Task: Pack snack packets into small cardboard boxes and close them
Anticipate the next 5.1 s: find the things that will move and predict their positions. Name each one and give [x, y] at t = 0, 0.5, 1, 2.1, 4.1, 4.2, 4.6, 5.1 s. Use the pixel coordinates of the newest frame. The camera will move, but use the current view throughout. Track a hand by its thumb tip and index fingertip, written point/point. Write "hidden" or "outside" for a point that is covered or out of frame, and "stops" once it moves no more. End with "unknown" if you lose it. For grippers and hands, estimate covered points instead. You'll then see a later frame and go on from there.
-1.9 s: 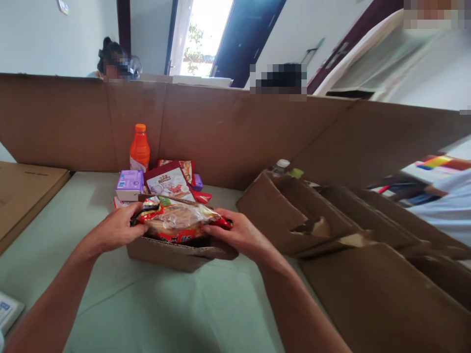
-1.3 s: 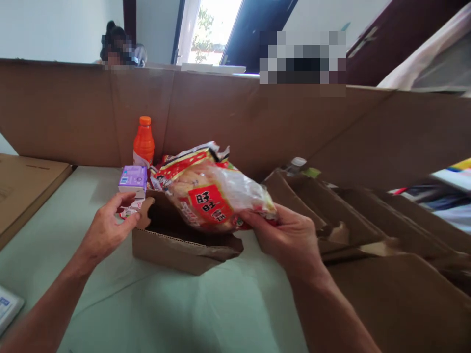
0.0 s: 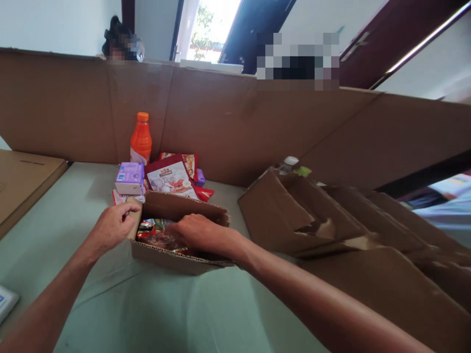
small taped cardboard box: [179, 238] [179, 237] [178, 235] [119, 260] hidden hidden hidden hidden
clear and red rice cracker bag: [163, 235] [182, 234] [182, 234] hidden hidden hidden hidden hidden
small brown cardboard box: [281, 214] [281, 214] [281, 214] [281, 214] [281, 214] [281, 214] [343, 226] [315, 340]
left hand: [132, 217]/[142, 213] [145, 248]/[142, 223] [149, 227]/[145, 200] [78, 303]/[71, 266] unknown
right hand: [183, 240]/[173, 238] [226, 267]/[220, 237] [213, 237]/[225, 212] [155, 271]/[144, 243] [215, 250]/[208, 239] [255, 226]/[258, 210] [304, 227]/[305, 231] outside

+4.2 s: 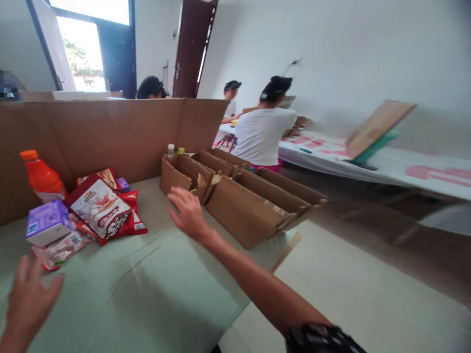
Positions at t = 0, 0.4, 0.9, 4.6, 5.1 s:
small brown cardboard box: [183, 177] [186, 191] [198, 269] outside outside
maroon and white date pouch: [99, 207] [99, 207] [99, 207] [119, 221] [78, 304]
left hand: [74, 270]/[69, 253] [117, 294]/[114, 273] [170, 326]/[146, 274] [55, 294]/[52, 255] [33, 348]/[42, 302]
right hand: [168, 213]/[164, 200] [191, 196]/[192, 198] [265, 261]/[243, 248] unknown

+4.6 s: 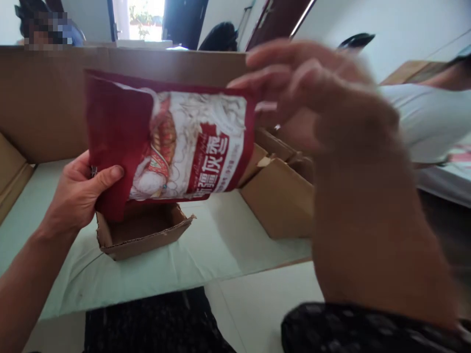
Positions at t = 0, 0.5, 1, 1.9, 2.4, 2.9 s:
small brown cardboard box: [144, 230] [144, 230] [144, 230] [139, 218] [131, 229] [125, 233]
maroon and white date pouch: [173, 145] [129, 198] [163, 185] [143, 223] [138, 217] [131, 207]
left hand: [133, 168]/[127, 152] [108, 205]/[107, 192] [142, 195]/[145, 183] [111, 213]/[113, 217] [111, 214]/[114, 214] [105, 208]/[109, 210]

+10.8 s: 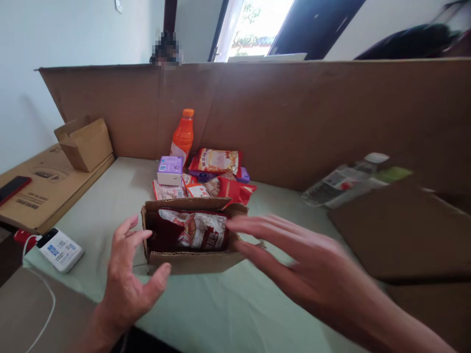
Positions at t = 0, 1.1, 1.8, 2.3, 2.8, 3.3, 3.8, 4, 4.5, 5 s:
small brown cardboard box: [190, 235] [190, 229] [195, 225] [198, 225] [201, 227] [200, 230] [195, 231] [196, 229] [197, 234] [197, 243]
maroon and white date pouch: [188, 230] [172, 242] [178, 234] [194, 221] [194, 221] [194, 221] [194, 221] [194, 221] hidden hidden
left hand: [157, 255]/[149, 235] [159, 256]/[161, 253] [161, 248]/[162, 244] [161, 242]/[160, 216] [159, 247]/[162, 229] [165, 245]/[163, 219] [158, 237]/[163, 221] [157, 238]/[162, 217] [156, 245]/[166, 228] [163, 271]/[161, 232]

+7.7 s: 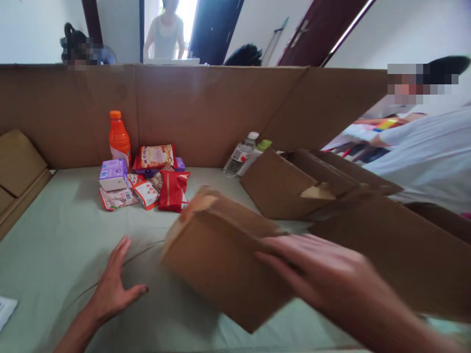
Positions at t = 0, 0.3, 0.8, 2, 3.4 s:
open cardboard box with torn flaps: [232, 257] [148, 257] [143, 236] [141, 214] [125, 215]
bright red snack packet: [173, 190] [173, 190] [173, 190] [204, 214] [252, 157]
left hand: [141, 281]/[129, 241] [128, 303]/[103, 238] [123, 262]/[102, 227] [118, 247]/[112, 221] [101, 239]/[101, 241]
right hand: [241, 255]/[238, 262] [186, 290]/[184, 274] [188, 240]/[175, 235] [206, 219]/[208, 221] [248, 166]/[256, 168]

